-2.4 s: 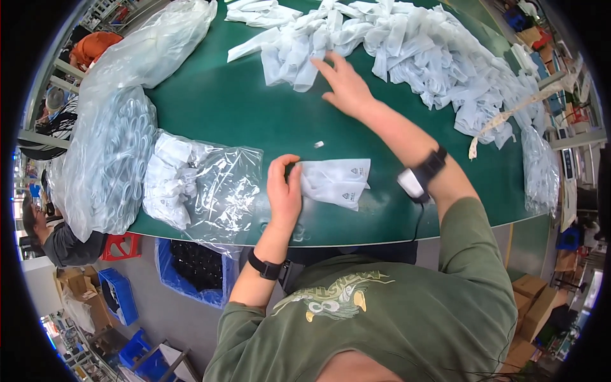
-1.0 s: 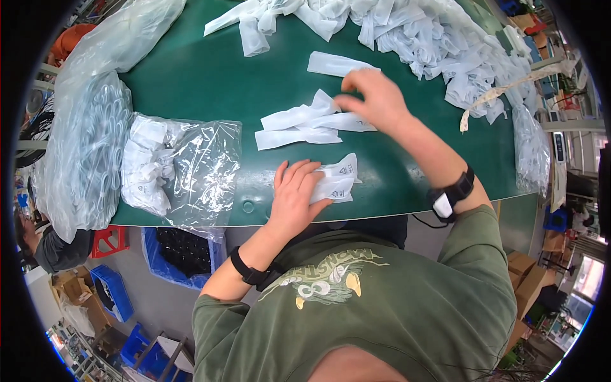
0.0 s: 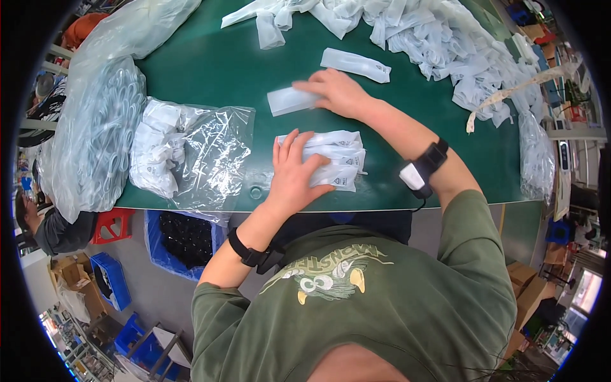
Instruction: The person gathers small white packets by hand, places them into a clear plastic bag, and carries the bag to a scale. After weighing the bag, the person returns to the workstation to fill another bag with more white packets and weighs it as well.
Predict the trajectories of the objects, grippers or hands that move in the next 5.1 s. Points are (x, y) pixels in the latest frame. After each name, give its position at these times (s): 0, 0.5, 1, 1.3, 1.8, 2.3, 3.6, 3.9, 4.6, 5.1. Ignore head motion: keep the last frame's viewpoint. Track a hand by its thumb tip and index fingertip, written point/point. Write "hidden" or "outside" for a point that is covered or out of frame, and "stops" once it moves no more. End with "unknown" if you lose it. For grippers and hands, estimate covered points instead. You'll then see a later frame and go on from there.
clear plastic bag of white packets: (189, 156) (189, 156) (189, 156) (189, 156) (187, 155) (167, 163) (175, 153) stops
stack of white packets: (327, 159) (329, 149) (328, 146) (321, 143) (298, 173) (208, 177) hidden hidden hidden hidden
stack of white packets: hidden hidden hidden hidden hidden hidden hidden hidden (317, 138) (331, 137)
small white packet: (355, 65) (355, 65) (355, 65) (355, 65) (355, 65) (355, 65) (355, 65) (339, 76) hidden hidden
small white packet: hidden hidden hidden hidden hidden hidden hidden (335, 19) (316, 42) hidden
left hand: (327, 189)/(326, 164) (329, 182)/(325, 123) (330, 177)/(328, 120) (326, 173)/(320, 115) (212, 194)/(191, 183) (188, 203)/(184, 200) (185, 220)/(163, 213) (280, 159)/(276, 134) (306, 146)/(309, 128) (317, 154)/(323, 134)
right hand: (316, 104)/(301, 85) (343, 146)/(337, 119) (341, 175)/(332, 128) (338, 171)/(323, 126) (331, 187)/(292, 149) (231, 191)/(205, 159) (271, 155)/(257, 130) (353, 93)/(354, 77) (339, 54)/(340, 46) (292, 54)/(292, 42)

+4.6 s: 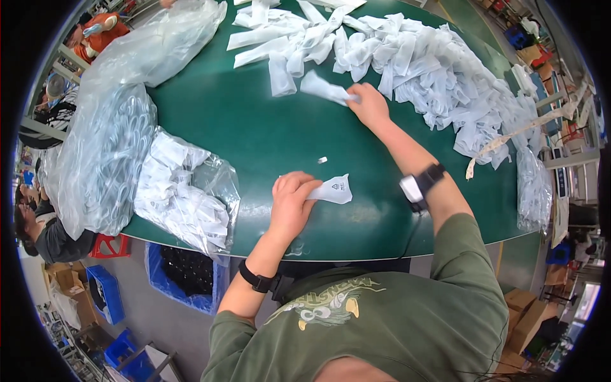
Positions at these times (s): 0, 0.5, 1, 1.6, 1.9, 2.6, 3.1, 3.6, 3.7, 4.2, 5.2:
stack of white packets: (325, 190) (338, 190) (332, 197) (333, 197) (330, 197) (331, 197) (324, 197) (328, 198) (335, 198) (335, 210) (333, 203)
small white packet: hidden hidden (311, 110) (299, 99) (314, 107) (360, 161) (357, 163) (360, 167) (374, 170) (356, 171) hidden
small white packet: hidden (282, 73) (300, 135) (321, 129) (321, 129) (321, 129) (321, 129) (321, 129) (321, 129) (321, 129) (328, 148)
left hand: (314, 197)/(318, 181) (323, 206)/(330, 187) (320, 211)/(326, 183) (319, 213)/(327, 186) (317, 211)/(323, 185) (313, 209)/(321, 185) (307, 206)/(316, 186) (308, 208)/(319, 187) (314, 209)/(325, 188) (323, 221)/(327, 198) (323, 222)/(327, 201)
right hand: (347, 103)/(349, 94) (303, 104)/(304, 90) (313, 135)/(302, 125) (301, 123)/(294, 103) (300, 111)/(300, 95) (351, 124)/(343, 123) (357, 144)/(366, 138) (359, 142)/(360, 133) (366, 145)/(366, 136) (362, 179)/(359, 163) (338, 159)/(338, 144)

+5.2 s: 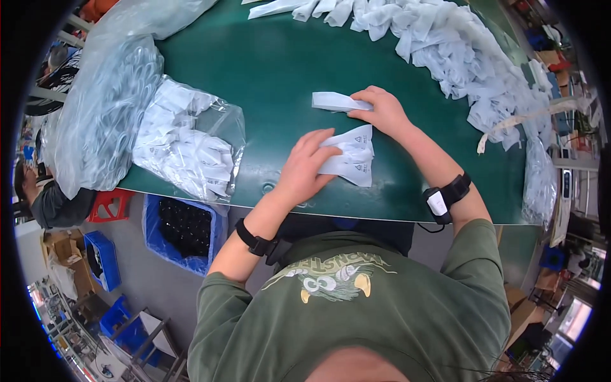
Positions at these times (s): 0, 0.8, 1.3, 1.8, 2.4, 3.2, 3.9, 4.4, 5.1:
stack of white packets: (344, 156) (342, 154) (344, 153) (342, 153) (342, 151) (330, 141) (215, 112) hidden hidden
small white packet: hidden hidden (366, 41) (315, 78) hidden hidden hidden hidden hidden
left hand: (331, 175)/(338, 152) (330, 177)/(336, 128) (330, 176)/(336, 129) (323, 173)/(334, 127) (332, 173)/(343, 127) (332, 172)/(329, 127) (190, 121)/(188, 119) (218, 126)/(217, 120) (226, 151)/(219, 137)
right hand: (351, 113)/(352, 99) (354, 80)/(355, 63) (365, 61)/(370, 43) (333, 87)/(330, 83) (350, 140)/(344, 114) (350, 166)/(336, 122) (231, 131)/(224, 91) (226, 133)/(215, 107) (238, 142)/(226, 112)

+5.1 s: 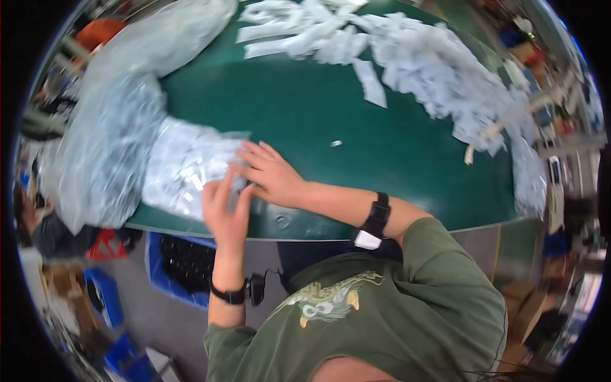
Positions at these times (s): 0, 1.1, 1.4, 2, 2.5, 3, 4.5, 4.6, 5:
stack of white packets: hidden (355, 174) (349, 165) (353, 161) (368, 179) (369, 188) (368, 183) stops
small white packet: hidden (385, 75) (375, 120) (347, 140) hidden hidden hidden hidden hidden
small white packet: hidden hidden hidden hidden hidden (387, 97) (358, 122) (354, 136) hidden
left hand: (243, 185)/(236, 173) (341, 180)/(351, 154) (332, 175)/(329, 143) (343, 173)/(350, 160) (353, 188)/(362, 165) (355, 201)/(368, 175) (357, 200)/(366, 170) (355, 196)/(365, 167) (357, 204)/(367, 176)
right hand: (250, 176)/(238, 148) (383, 90)/(392, 88) (391, 139)/(390, 129) (369, 161)/(365, 147) (431, 107)/(441, 98) (412, 135)/(411, 121) (369, 140)/(365, 123) (368, 147)/(363, 131) (430, 122)/(441, 113)

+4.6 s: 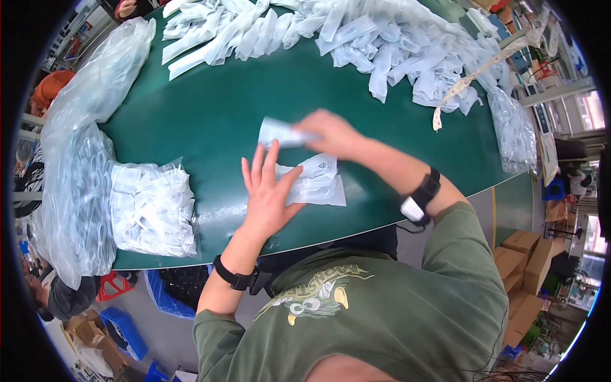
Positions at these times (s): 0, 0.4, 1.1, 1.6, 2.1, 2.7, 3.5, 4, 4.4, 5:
clear plastic bag of white packets: (154, 209) (154, 209) (154, 209) (154, 209) (154, 209) (164, 205) (166, 207) (171, 202) stops
stack of white packets: (313, 182) (316, 182) (298, 185) (299, 181) (288, 171) (296, 168) (282, 174) (273, 166) (323, 170) (323, 170)
left hand: (301, 199)/(301, 168) (306, 207)/(307, 176) (309, 204)/(302, 166) (307, 205)/(301, 155) (126, 237)/(116, 244) (145, 231)/(131, 236) (157, 222)/(136, 215) (247, 197)/(232, 170) (348, 188)/(351, 163) (529, 189)/(524, 188)
right hand: (309, 139)/(299, 123) (380, 90)/(392, 77) (321, 202)/(298, 167) (324, 197)/(296, 167) (325, 186)/(293, 155) (332, 186)/(300, 151) (320, 189)/(286, 158) (296, 193)/(276, 151) (402, 173)/(398, 146) (532, 165)/(524, 169)

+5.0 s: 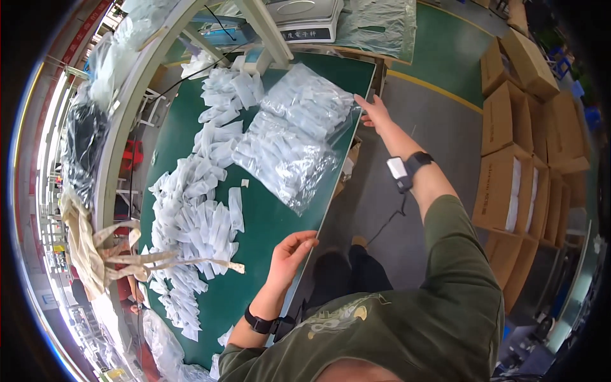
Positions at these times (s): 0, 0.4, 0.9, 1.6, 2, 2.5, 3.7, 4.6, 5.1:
full clear bag of packets: (307, 101) (308, 101) (324, 70) outside (289, 13) (290, 9) (294, 13) (299, 42) (313, 91)
left hand: (308, 240)/(313, 232) (315, 149)/(320, 148) (304, 100)/(325, 91) (261, 3)/(268, 2) (270, 27)/(266, 38) (338, 42)/(332, 60) (311, 24)/(314, 34) (279, 46)/(281, 50) (338, 119)/(340, 126)
right hand: (357, 97)/(365, 100) (349, 90)/(355, 98) (342, 38)/(356, 37) outside outside/(329, 5) (375, 13)/(379, 21) (325, 5)/(328, 8) (294, 4)/(298, 9) (344, 72)/(351, 69)

